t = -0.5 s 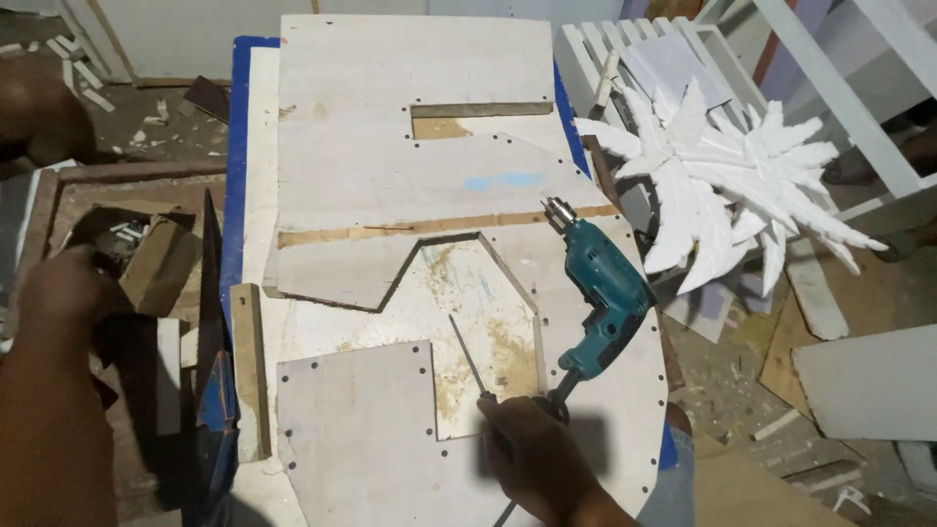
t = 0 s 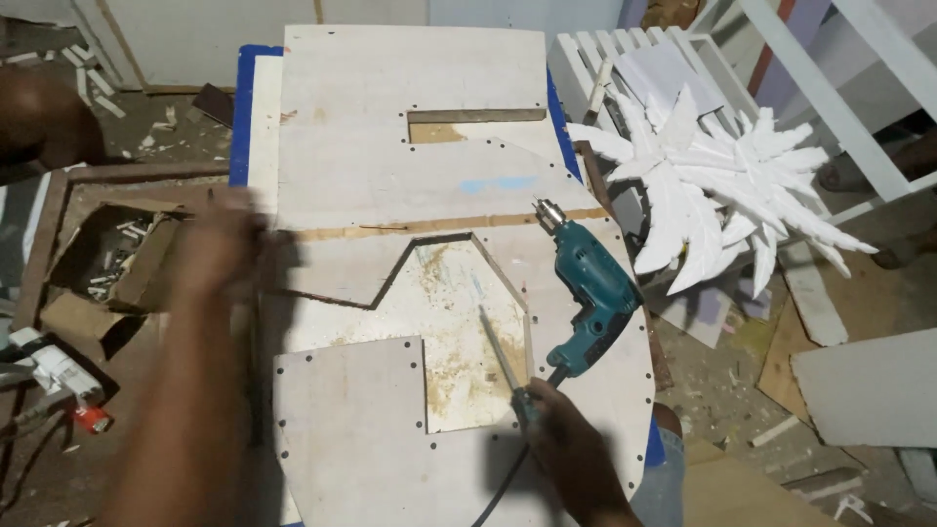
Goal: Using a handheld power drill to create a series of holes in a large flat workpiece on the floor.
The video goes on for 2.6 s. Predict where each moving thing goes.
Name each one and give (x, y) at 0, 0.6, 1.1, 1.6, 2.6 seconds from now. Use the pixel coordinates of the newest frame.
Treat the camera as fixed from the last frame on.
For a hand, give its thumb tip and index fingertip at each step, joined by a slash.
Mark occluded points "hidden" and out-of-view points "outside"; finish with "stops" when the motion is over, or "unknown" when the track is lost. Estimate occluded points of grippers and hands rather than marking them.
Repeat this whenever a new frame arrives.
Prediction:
long screwdriver with dark handle: (517, 391) (566, 382) (585, 356) (553, 263) (523, 205)
left hand: (243, 212)/(265, 218) (485, 223)/(495, 221) (490, 237)/(492, 237) (485, 238)/(485, 222) (485, 236)/(488, 228)
right hand: (538, 410)/(531, 384) (592, 423)/(575, 393) (610, 391)/(609, 356) (585, 247)/(582, 218) (561, 204)/(524, 194)

